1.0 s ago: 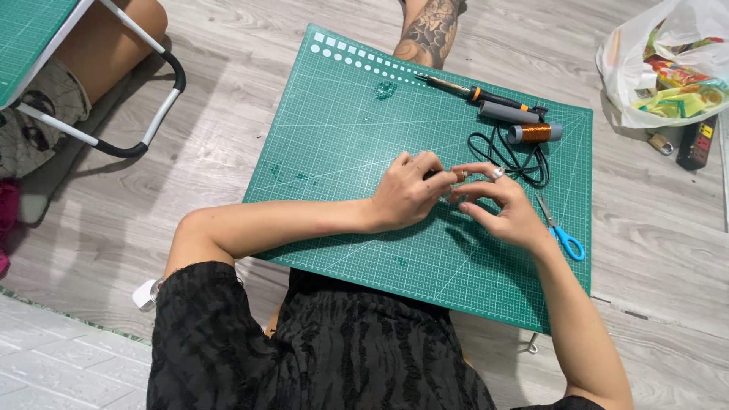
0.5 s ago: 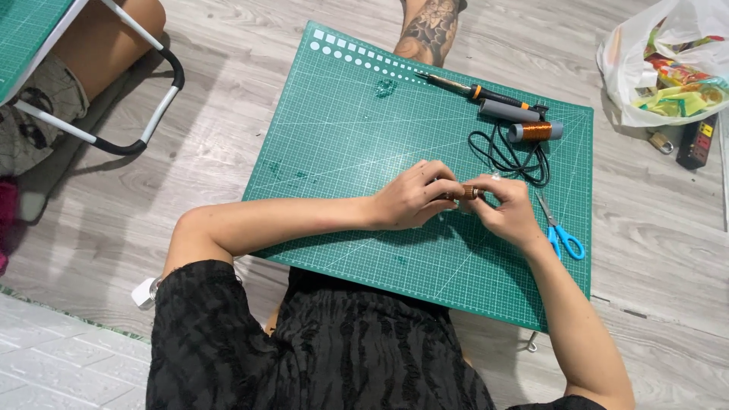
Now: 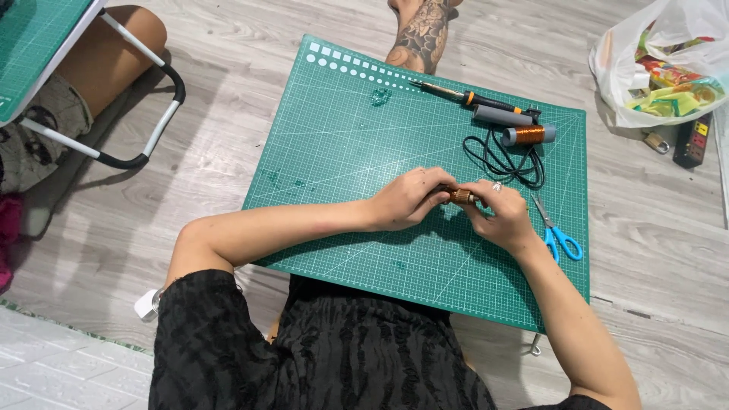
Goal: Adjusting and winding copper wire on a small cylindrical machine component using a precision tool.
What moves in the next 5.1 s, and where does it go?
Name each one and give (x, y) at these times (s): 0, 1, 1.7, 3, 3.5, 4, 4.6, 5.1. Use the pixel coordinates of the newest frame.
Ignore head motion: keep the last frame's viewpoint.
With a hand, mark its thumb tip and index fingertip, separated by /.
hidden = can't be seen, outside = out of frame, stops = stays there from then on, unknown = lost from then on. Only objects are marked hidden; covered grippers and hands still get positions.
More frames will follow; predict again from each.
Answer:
small copper-wound motor rotor: (451, 196) (451, 197) (443, 198) (434, 228) (424, 240) (423, 242) (424, 240) (431, 236)
left hand: (447, 194)/(457, 185) (453, 202)/(466, 185) (455, 211)/(459, 186) (446, 245)/(456, 233) (427, 271)/(437, 259) (424, 270)/(435, 262) (427, 281)/(434, 260) (438, 265)/(447, 249)
right hand: (457, 197)/(456, 184) (467, 194)/(466, 191) (457, 199)/(460, 196) (440, 212)/(443, 209) (442, 223)/(441, 224) (439, 214)/(440, 207) (447, 198)/(447, 192) (479, 170)/(480, 172)

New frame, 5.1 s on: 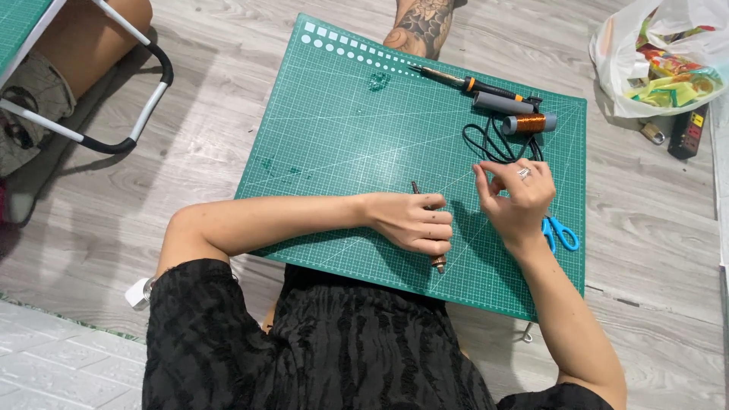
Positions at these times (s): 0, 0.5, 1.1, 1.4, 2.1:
small copper-wound motor rotor: (429, 229) (429, 230) (421, 243) (426, 230) (428, 234)
left hand: (437, 258)/(446, 242) (435, 258)/(442, 243) (417, 281)/(428, 265) (431, 267)/(440, 246) (433, 266)/(439, 253)
right hand: (479, 163)/(480, 165) (524, 164)/(488, 216) (434, 194)/(431, 167) (487, 161)/(486, 150) (511, 148)/(529, 122)

